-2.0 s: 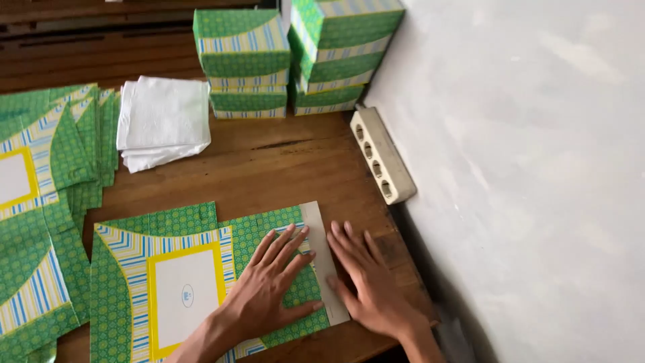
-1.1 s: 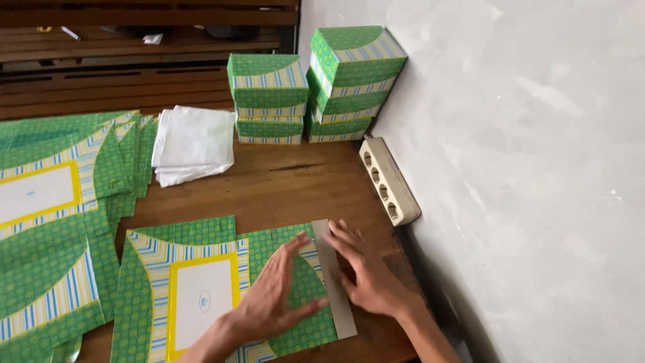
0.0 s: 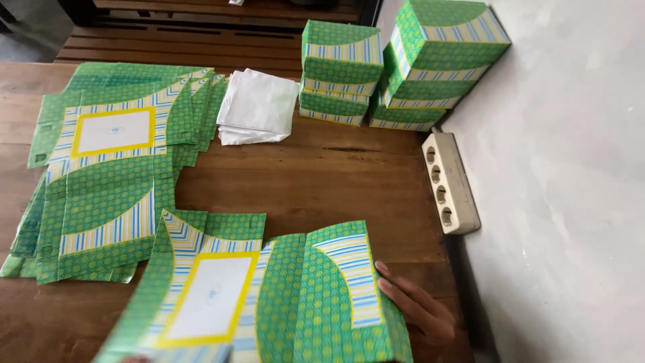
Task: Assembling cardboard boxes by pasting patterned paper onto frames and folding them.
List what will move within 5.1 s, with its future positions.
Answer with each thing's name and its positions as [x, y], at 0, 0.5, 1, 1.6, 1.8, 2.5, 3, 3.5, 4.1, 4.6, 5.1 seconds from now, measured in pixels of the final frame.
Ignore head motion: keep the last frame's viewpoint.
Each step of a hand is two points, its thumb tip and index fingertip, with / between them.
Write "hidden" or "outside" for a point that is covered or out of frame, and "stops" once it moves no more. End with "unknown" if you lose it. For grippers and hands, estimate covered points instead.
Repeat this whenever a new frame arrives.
green patterned cardboard box blank with grey inside: [258, 297] [266, 202] [307, 225] [301, 233] [313, 244] [313, 260] stops
left hand: [126, 342]/[134, 324] [197, 119]/[215, 138] [387, 188]/[396, 172] [334, 324]/[324, 269] [336, 339]/[333, 281] [344, 357]/[331, 295] [341, 347]/[331, 293] [342, 348]/[331, 292] [341, 348]/[332, 294] [342, 348]/[331, 294] [323, 337]/[316, 304]
right hand: [388, 315]/[382, 283] [336, 315]/[337, 327] [330, 334]/[329, 348] [368, 338]/[372, 344] [364, 359]/[358, 354] [358, 356]/[351, 334] [354, 358]/[351, 332] [352, 349]/[352, 326] [351, 358]/[350, 328] [351, 348]/[352, 326] outside/[347, 339]

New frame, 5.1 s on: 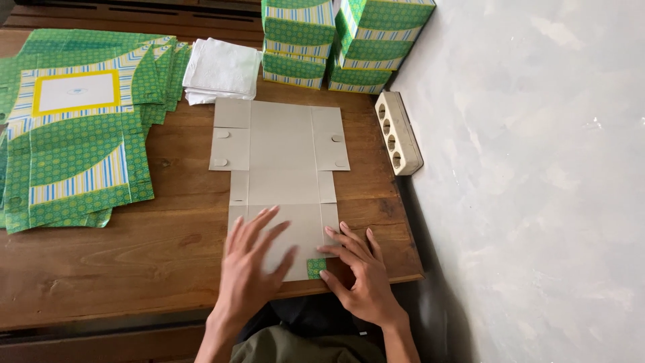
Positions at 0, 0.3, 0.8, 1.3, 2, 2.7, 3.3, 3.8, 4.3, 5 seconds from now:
left hand: [296, 249]/[288, 222] [244, 282]/[219, 260] [243, 279]/[234, 258] [258, 286]/[251, 275] [253, 271]/[260, 233] [254, 271]/[260, 232] [253, 263]/[258, 233] [255, 279]/[262, 234] [241, 280]/[261, 264] [253, 256]/[231, 250]
right hand: [320, 272]/[317, 252] [320, 263]/[315, 251] [301, 265]/[272, 233] [270, 262]/[270, 232] [262, 267]/[275, 229] [264, 268]/[276, 230] [264, 268]/[276, 230] [263, 269]/[275, 230] [342, 264]/[306, 262] [330, 248]/[347, 255]

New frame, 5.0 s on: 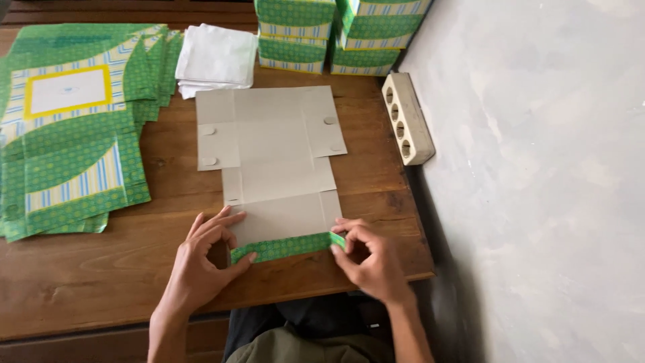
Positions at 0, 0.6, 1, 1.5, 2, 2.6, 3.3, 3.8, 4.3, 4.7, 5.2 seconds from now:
left hand: [253, 259]/[229, 254] [330, 285]/[308, 231] [337, 282]/[317, 234] [337, 281]/[318, 234] [337, 282]/[317, 235] [336, 283]/[317, 236] [336, 283]/[316, 236] [297, 284]/[273, 230] [247, 252]/[244, 219] [251, 252]/[237, 217] [246, 246]/[235, 215]
right hand: [334, 249]/[351, 257] [323, 252]/[322, 248] [329, 236]/[339, 199] [323, 220]/[338, 190] [327, 239]/[336, 196] [322, 220]/[334, 188] [325, 235]/[336, 197] [313, 243]/[291, 206] [266, 246]/[289, 201] [271, 242]/[287, 201] [264, 249]/[287, 202]

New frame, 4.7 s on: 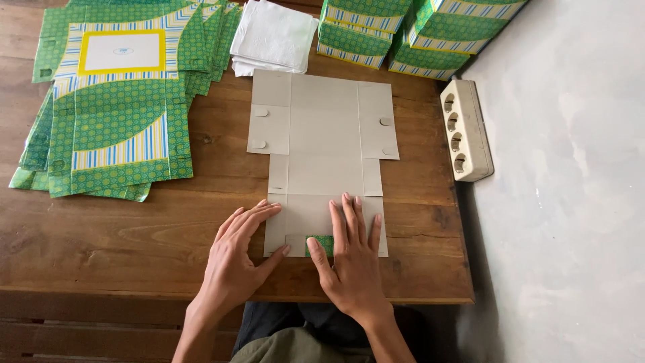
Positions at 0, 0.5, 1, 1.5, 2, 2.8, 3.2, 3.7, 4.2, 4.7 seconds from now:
green patterned cardboard box blank with grey inside: [326, 170] [326, 171] [326, 172] [326, 172] [325, 172] [327, 171] [326, 172] [333, 179] stops
left hand: [288, 247]/[279, 209] [284, 240]/[276, 207] [286, 248]/[285, 204] [287, 244]/[282, 201] [284, 251]/[281, 202] [289, 237]/[280, 201] [310, 271]/[283, 201] [299, 262]/[298, 257] [286, 263]/[301, 256] [284, 254]/[299, 256]
right hand: [312, 241]/[331, 200] [302, 247]/[332, 201] [303, 246]/[332, 200] [303, 247]/[333, 201] [302, 247]/[332, 201] [302, 247]/[332, 202] [357, 246]/[372, 204] [394, 257]/[392, 253] [400, 268]/[397, 269] [399, 251]/[392, 233]

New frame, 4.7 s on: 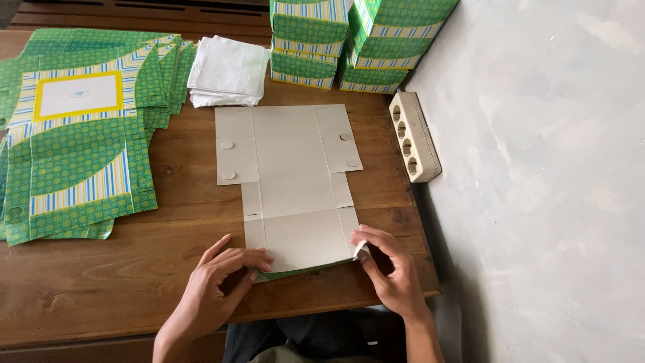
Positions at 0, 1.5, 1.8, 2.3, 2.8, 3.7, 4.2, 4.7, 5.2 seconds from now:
left hand: [252, 271]/[268, 271] [281, 289]/[292, 242] [287, 286]/[310, 238] [300, 280]/[319, 230] [329, 264]/[323, 234] [333, 262]/[325, 222] [332, 262]/[325, 228] stops
right hand: [361, 253]/[353, 237] [356, 253]/[356, 235] [361, 256]/[354, 234] [339, 271]/[327, 253] [361, 261]/[334, 251] [336, 247]/[346, 237] [336, 220]/[350, 217] [340, 256]/[343, 236] [341, 248]/[348, 220]

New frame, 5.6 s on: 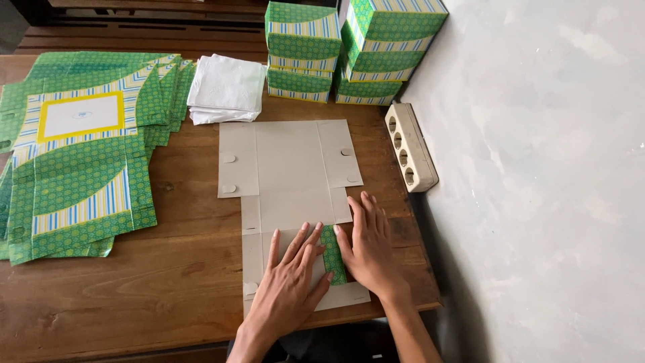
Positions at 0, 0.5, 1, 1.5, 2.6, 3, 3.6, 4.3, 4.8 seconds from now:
left hand: [333, 275]/[325, 245] [333, 274]/[325, 245] [329, 274]/[323, 253] [291, 255]/[291, 253] [286, 303]/[282, 270] [260, 249]/[256, 221] [273, 280]/[264, 224] [270, 247]/[245, 208] [270, 273]/[255, 217]
right hand: [337, 229]/[349, 199] [340, 268]/[353, 226] [335, 234]/[343, 205] [334, 272]/[318, 229] [292, 279]/[275, 251] stops

